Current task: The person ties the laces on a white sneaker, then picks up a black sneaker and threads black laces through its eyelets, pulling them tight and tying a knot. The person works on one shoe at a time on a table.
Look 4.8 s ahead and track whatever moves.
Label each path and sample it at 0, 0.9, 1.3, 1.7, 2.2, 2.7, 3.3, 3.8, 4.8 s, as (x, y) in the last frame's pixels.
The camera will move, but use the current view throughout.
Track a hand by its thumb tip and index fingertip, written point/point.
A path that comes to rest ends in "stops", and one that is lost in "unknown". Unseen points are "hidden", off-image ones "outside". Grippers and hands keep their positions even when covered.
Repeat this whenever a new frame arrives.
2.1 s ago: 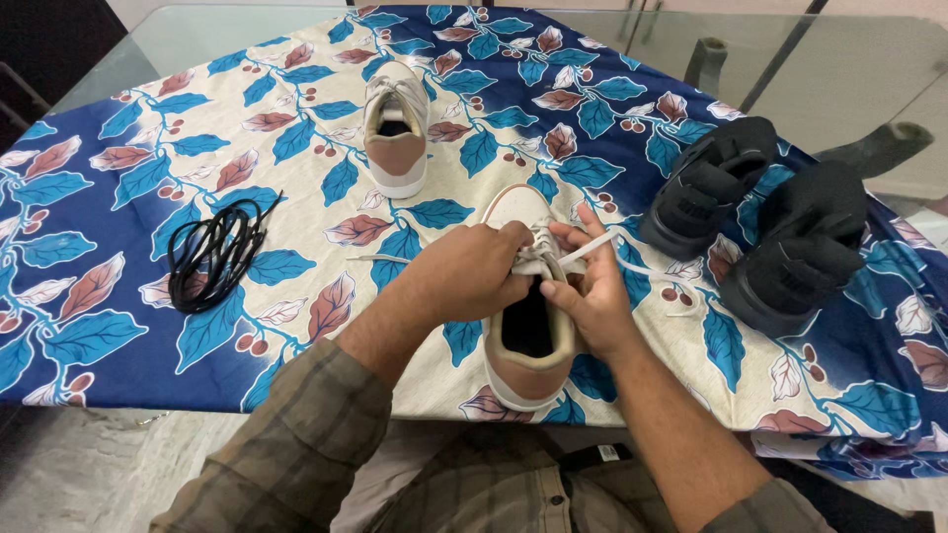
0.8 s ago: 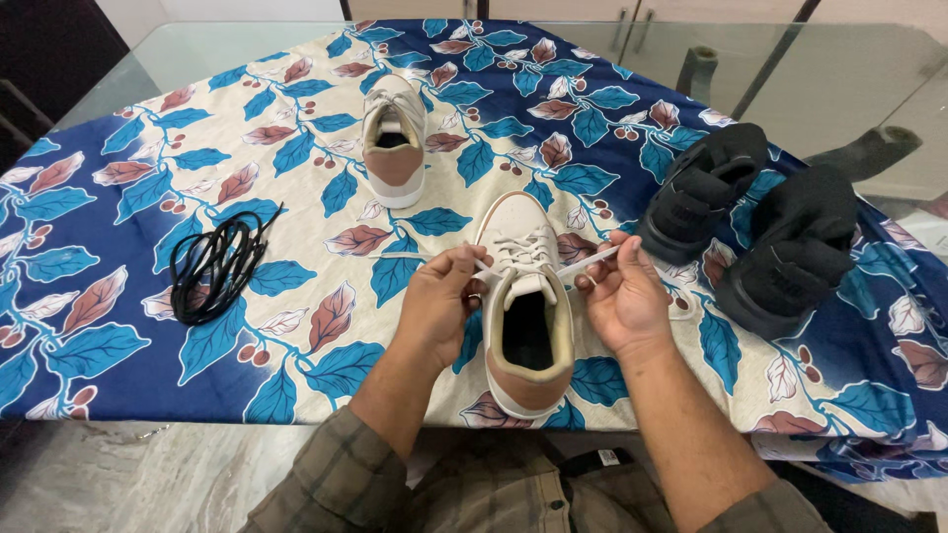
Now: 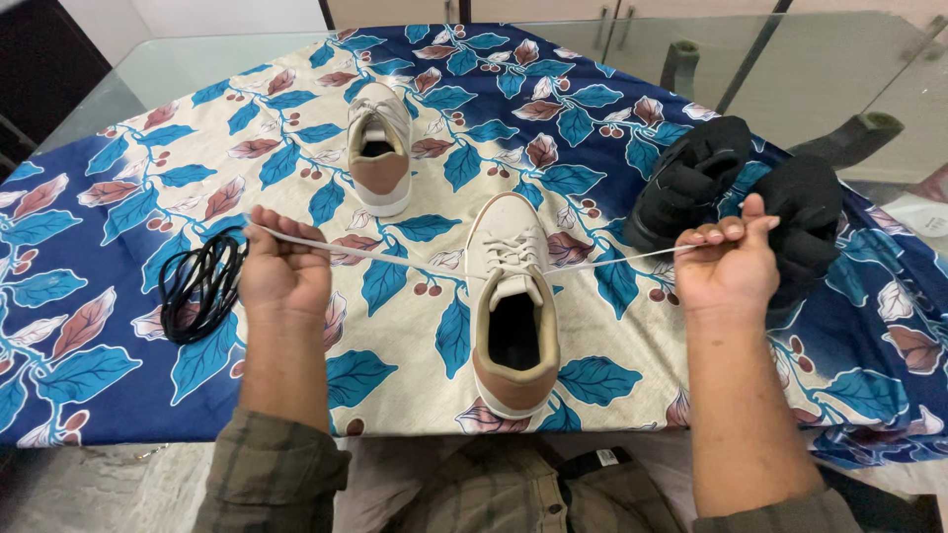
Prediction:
left hand: (243, 228)/(258, 211) (509, 245)/(498, 221) (509, 253)/(507, 257) (516, 238)/(505, 265) (516, 245)/(510, 276) (517, 247)/(507, 276) (396, 239)/(380, 265) (432, 257)/(405, 227) (413, 251)/(396, 247)
right hand: (780, 216)/(754, 200) (510, 255)/(497, 251) (536, 229)/(528, 227) (516, 249)/(517, 238) (531, 280)/(526, 276) (516, 275)/(535, 264) (728, 217)/(703, 224) (567, 262)/(577, 234) (612, 247)/(631, 245)

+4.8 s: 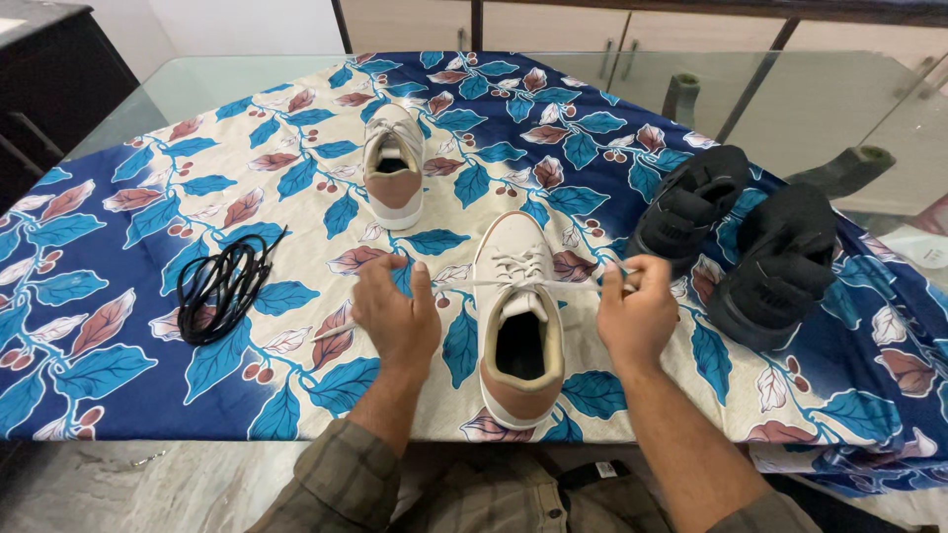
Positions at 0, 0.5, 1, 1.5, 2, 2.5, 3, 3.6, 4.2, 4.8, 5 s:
left hand: (419, 269)/(403, 264) (489, 300)/(489, 289) (452, 273)/(461, 301) (393, 265)/(404, 262) (408, 245)/(424, 246) (435, 219)/(446, 219) (516, 265)/(519, 254) (532, 278)/(525, 237) (523, 267)/(524, 263) (519, 257)/(517, 256) (520, 265)/(519, 259)
right hand: (611, 268)/(630, 267) (557, 294)/(564, 288) (592, 273)/(585, 294) (626, 285)/(609, 288) (645, 248)/(620, 265) (632, 228)/(604, 245) (550, 247)/(537, 241) (538, 267)/(559, 251) (539, 277)/(532, 260) (526, 274)/(518, 257) (526, 275)/(522, 281)

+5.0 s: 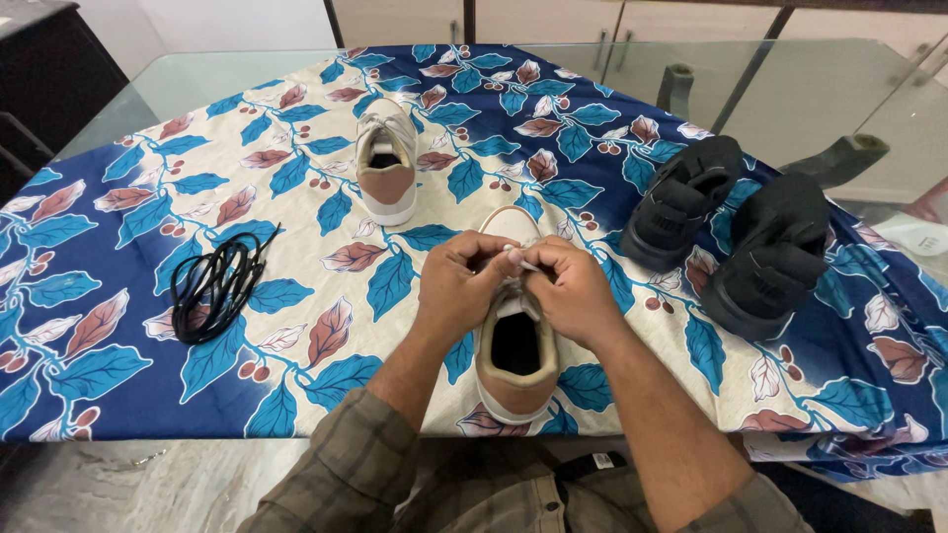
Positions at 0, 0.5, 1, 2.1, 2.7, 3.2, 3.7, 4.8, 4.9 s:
left hand: (514, 257)/(512, 252) (510, 251)/(513, 257) (490, 247)/(492, 256) (457, 261)/(454, 267) (454, 260)/(450, 268) (451, 252)/(450, 260) (513, 237)/(521, 237) (530, 257)/(517, 259) (525, 251)/(512, 259)
right hand: (520, 267)/(516, 273) (516, 285)/(524, 277) (557, 257)/(555, 253) (613, 252)/(603, 258) (624, 252)/(616, 257) (627, 248)/(620, 256) (559, 227)/(547, 231) (545, 233)/(537, 241) (533, 241)/(549, 226)

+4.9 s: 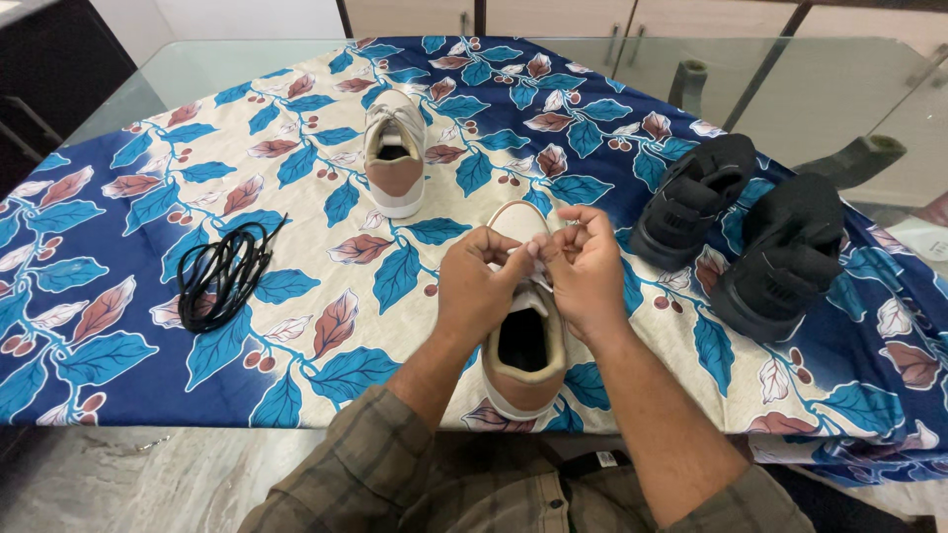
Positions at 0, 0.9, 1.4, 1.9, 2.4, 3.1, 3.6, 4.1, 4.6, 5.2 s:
white sneaker with brown heel: (523, 314) (523, 314) (523, 314) (523, 314) (523, 314) (520, 315) (518, 314) (462, 244) (297, 142) (314, 143)
white shoelace: (536, 265) (530, 267) (526, 267) (524, 271) (522, 277) (524, 268) (524, 268) (464, 203) (290, 100) (312, 108)
left hand: (533, 247)/(519, 256) (524, 235)/(523, 247) (519, 239)/(521, 259) (463, 245)/(479, 262) (449, 242)/(461, 262) (491, 272)/(484, 235) (528, 445)/(519, 341) (459, 379)/(440, 332) (325, 219)/(293, 176) (344, 202)/(285, 153)
right hand: (541, 238)/(557, 223) (544, 270)/(528, 265) (528, 264)/(526, 251) (587, 273)/(584, 267) (595, 275)/(595, 273) (553, 268)/(533, 236) (574, 249)/(552, 241) (581, 244)/(557, 241) (575, 248)/(555, 245) (551, 257)/(551, 249)

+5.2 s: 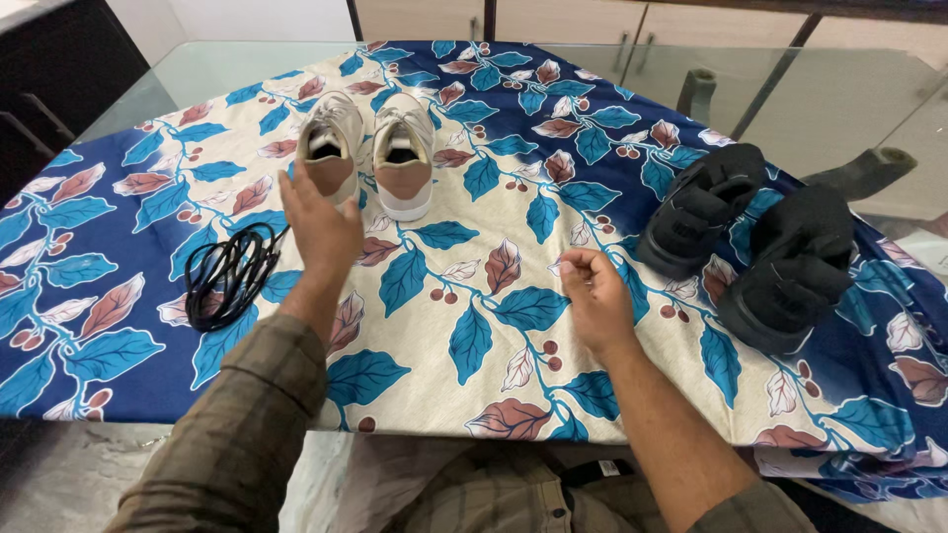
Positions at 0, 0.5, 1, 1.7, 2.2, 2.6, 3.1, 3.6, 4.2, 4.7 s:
black sneaker: (701, 212) (702, 208) (680, 199) (519, 299) (523, 299) (532, 298) (547, 310) (537, 315) (529, 317) (528, 320)
left hand: (356, 206)/(299, 157) (486, 306)/(468, 259) (481, 295)/(465, 253) (469, 285)/(459, 247) (516, 313)/(520, 243) (499, 310)/(495, 278) (556, 335)/(541, 264) (506, 298)/(529, 247) (488, 319)/(528, 294) (495, 339)/(528, 316)
right hand: (561, 264)/(562, 257) (644, 237)/(752, 226) (646, 224)/(694, 207) (564, 333)/(580, 303) (545, 315)/(547, 251) (582, 325)/(565, 251) (574, 305)/(568, 269) (569, 307)/(571, 267) (577, 331)/(552, 310) (560, 333)/(542, 321)

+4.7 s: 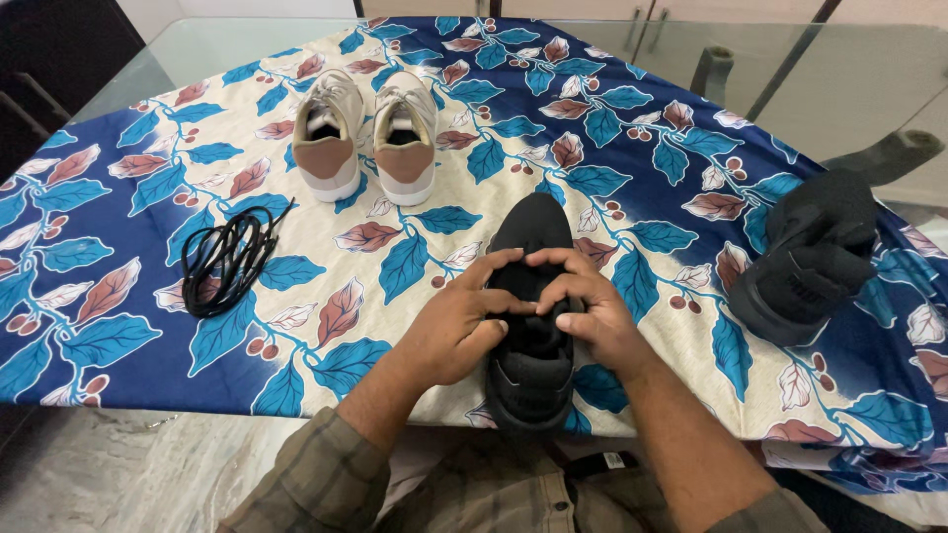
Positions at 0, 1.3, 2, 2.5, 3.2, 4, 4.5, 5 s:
black shoelace: (230, 259) (290, 255) (373, 262) (376, 261) (519, 230) (500, 233) (509, 232) (519, 231)
black shoelace: (221, 268) (270, 264) (335, 264) (335, 265) (350, 264) (257, 238) (245, 246) (245, 246)
left hand: (496, 331)/(531, 308) (411, 239)/(410, 229) (555, 244)/(560, 229) (577, 253)/(575, 241) (359, 243)/(353, 235) (260, 252)/(251, 231) (394, 240)/(395, 236) (390, 238)/(387, 232)
right hand: (564, 325)/(545, 312) (635, 250)/(612, 252) (634, 249)/(626, 260) (608, 258)/(594, 248) (700, 237)/(712, 222) (595, 270)/(604, 257) (609, 257)/(616, 247) (648, 243)/(659, 229)

